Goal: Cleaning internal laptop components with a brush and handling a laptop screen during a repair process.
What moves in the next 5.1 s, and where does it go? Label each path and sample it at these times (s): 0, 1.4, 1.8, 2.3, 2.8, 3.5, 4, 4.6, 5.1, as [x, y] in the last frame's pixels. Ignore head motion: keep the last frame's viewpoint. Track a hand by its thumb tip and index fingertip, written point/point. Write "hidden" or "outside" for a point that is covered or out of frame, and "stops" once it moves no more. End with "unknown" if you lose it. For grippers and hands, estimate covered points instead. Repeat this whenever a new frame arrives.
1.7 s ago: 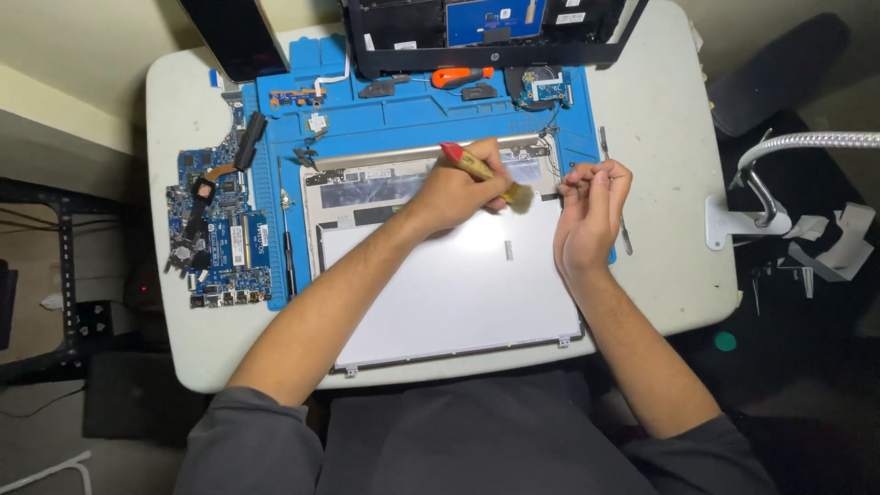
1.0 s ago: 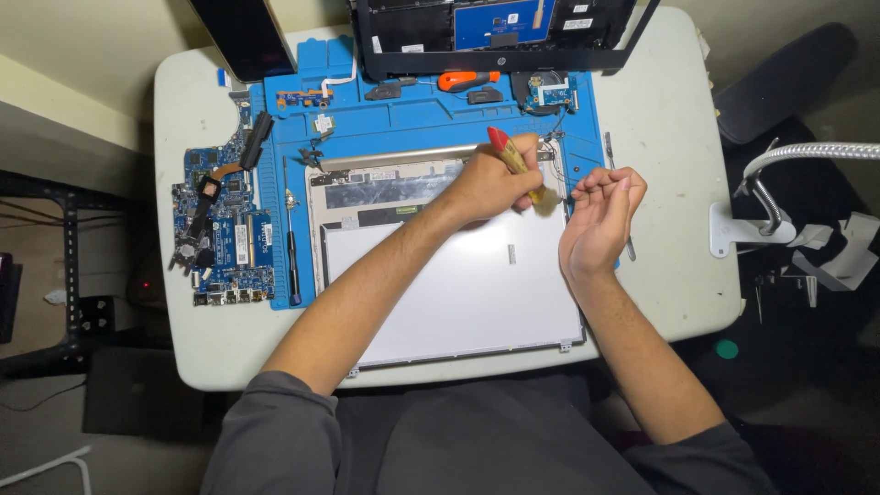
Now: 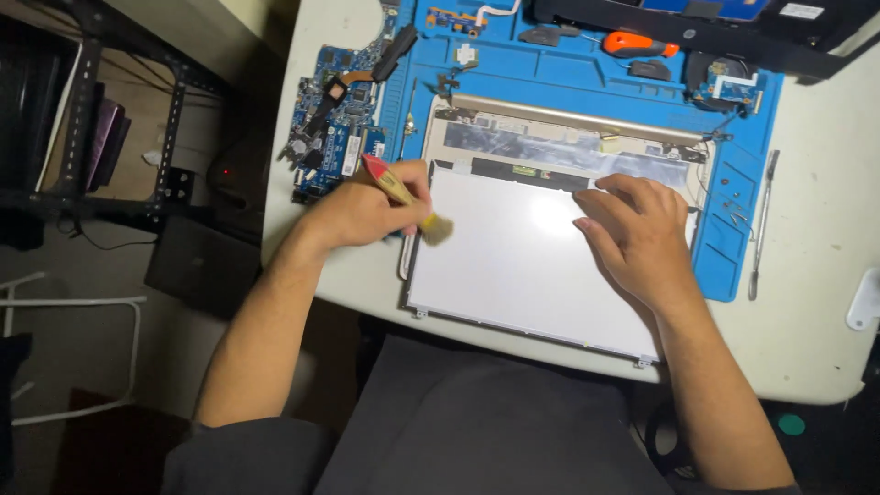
wooden paintbrush with red tip: [404, 198] [540, 295] [325, 207] [262, 206] [355, 231] [369, 177] [271, 131] [381, 242] [412, 234]
laptop LCD screen panel: [545, 258] [545, 258] [544, 260] [569, 240] [594, 150] [555, 225] [591, 208] [640, 165] [624, 185]
left hand: [429, 216]/[430, 211] [561, 316]/[554, 312] [359, 202]/[353, 205] [260, 175]/[295, 189] [402, 223]/[408, 203] [410, 154]/[413, 177] [243, 70]/[334, 77] [420, 231]/[414, 225] [452, 221]/[446, 224]
right hand: [580, 220]/[581, 198] [582, 231]/[577, 210] [564, 332]/[519, 296] [594, 268]/[586, 258] [733, 61]/[701, 67] [635, 184]/[620, 193] [675, 234]/[634, 221] [659, 226]/[630, 182] [650, 245]/[617, 201]

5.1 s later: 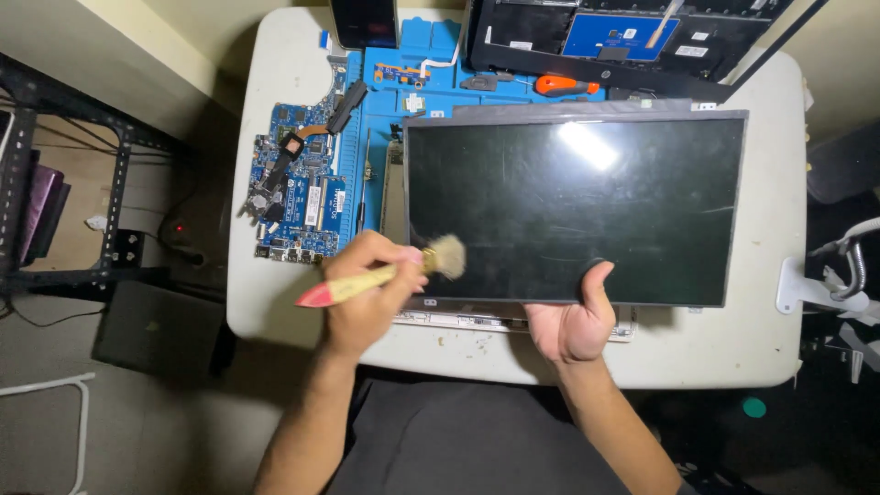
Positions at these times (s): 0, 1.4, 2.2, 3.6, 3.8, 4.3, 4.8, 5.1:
wooden paintbrush with red tip: [381, 276] [354, 193] [409, 177] [506, 158] [535, 210] [507, 217] [538, 233] [532, 198]
laptop LCD screen panel: [572, 206] [556, 227] [488, 258] [484, 315] [476, 313] [487, 314] [524, 246] [539, 208]
left hand: [418, 259]/[413, 262] [382, 169]/[376, 183] [445, 154]/[435, 160] [546, 158]/[542, 165] [566, 227]/[561, 228] [546, 220]/[535, 224] [569, 252]/[558, 230] [573, 214]/[555, 202]
right hand: [602, 260]/[568, 222] [581, 280]/[539, 247] [519, 305]/[494, 282] [517, 302]/[506, 299] [555, 273]/[506, 299] [601, 256]/[510, 267] [624, 195]/[552, 225] [640, 169]/[559, 158]

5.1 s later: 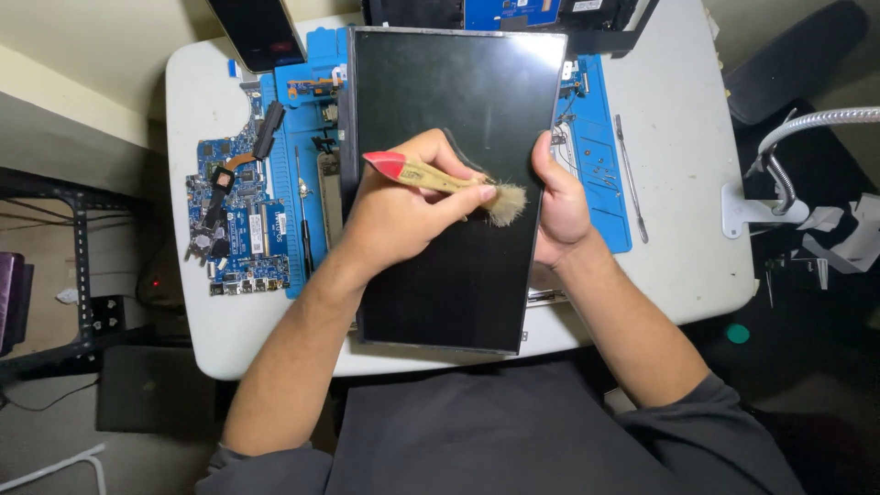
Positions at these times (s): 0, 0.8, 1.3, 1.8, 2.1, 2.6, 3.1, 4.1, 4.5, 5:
wooden paintbrush with red tip: [444, 182] [477, 255] [329, 38] [370, 70] [480, 229] [482, 234] [377, 74] [420, 223] [309, 129] [330, 323]
laptop LCD screen panel: [450, 190] [456, 169] [441, 212] [436, 232] [439, 212] [445, 200] [446, 221] [500, 182] [489, 188] [537, 145]
left hand: [486, 189]/[467, 180] [507, 268]/[492, 267] [387, 42]/[368, 46] [413, 83]/[397, 86] [496, 268]/[482, 242] [503, 272]/[481, 226] [423, 97]/[388, 75] [447, 258]/[423, 235] [357, 145]/[321, 127] [356, 332]/[348, 327]
right hand: [544, 132]/[467, 138] [552, 111]/[485, 118] [528, 143]/[462, 163] [489, 145]/[479, 121] [505, 137]/[502, 107] [511, 125]/[508, 97] [498, 137]/[494, 109] [567, 107]/[564, 84] [549, 111]/[547, 81] [634, 117]/[632, 86]

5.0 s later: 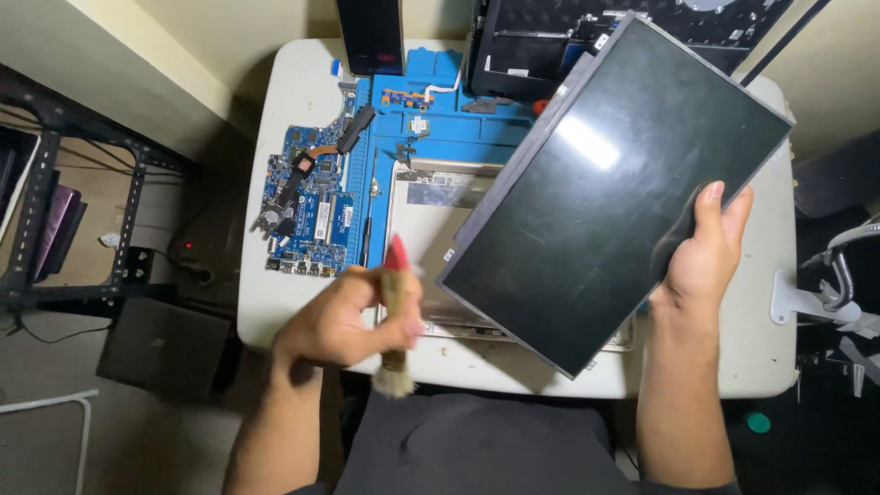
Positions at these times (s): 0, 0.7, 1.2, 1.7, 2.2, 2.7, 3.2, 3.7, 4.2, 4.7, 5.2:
wooden paintbrush with red tip: [396, 316] [334, 288] [377, 309] [311, 289] [327, 142] [458, 147] [496, 125] hidden hidden hidden hidden
laptop LCD screen panel: [613, 193] [522, 248] [525, 277] [511, 276] [600, 121] [679, 54] [711, 55] [623, 64] [554, 83] [499, 57] [493, 69]
left hand: [419, 331]/[411, 324] [361, 306]/[376, 250] [402, 284]/[416, 286] [316, 316]/[374, 268] [396, 114]/[389, 102] [481, 159]/[487, 146] [520, 133]/[531, 137] [466, 106]/[446, 54] [456, 118]/[432, 100] [416, 108]/[387, 88] [414, 113]/[388, 95]
right hand: [719, 186]/[720, 157] [609, 303]/[592, 268] [602, 338]/[575, 317] [662, 254]/[738, 256] [757, 146]/[767, 109] [766, 157]/[779, 129] [777, 170]/[787, 143] [738, 162]/[740, 127] [683, 143]/[670, 130] [538, 213]/[575, 175] [555, 194]/[554, 180]

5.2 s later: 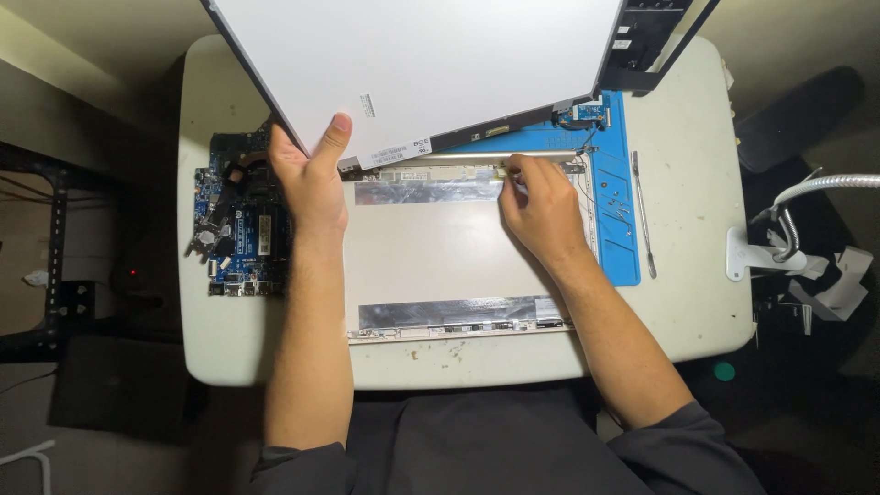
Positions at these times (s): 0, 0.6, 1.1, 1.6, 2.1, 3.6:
laptop LCD screen panel: [426, 55] [426, 61] [435, 68] [447, 65] [448, 63] [445, 75]
left hand: [347, 112]/[315, 95] [345, 110]/[314, 93] [351, 117]/[321, 93] [370, 117]/[340, 98] [372, 119]/[343, 103] [369, 125]/[345, 106]
right hand: [510, 181]/[507, 166] [508, 173]/[500, 174] [502, 175]/[498, 174] [506, 180]/[511, 166] [486, 185]/[512, 162] [502, 165]/[531, 170]

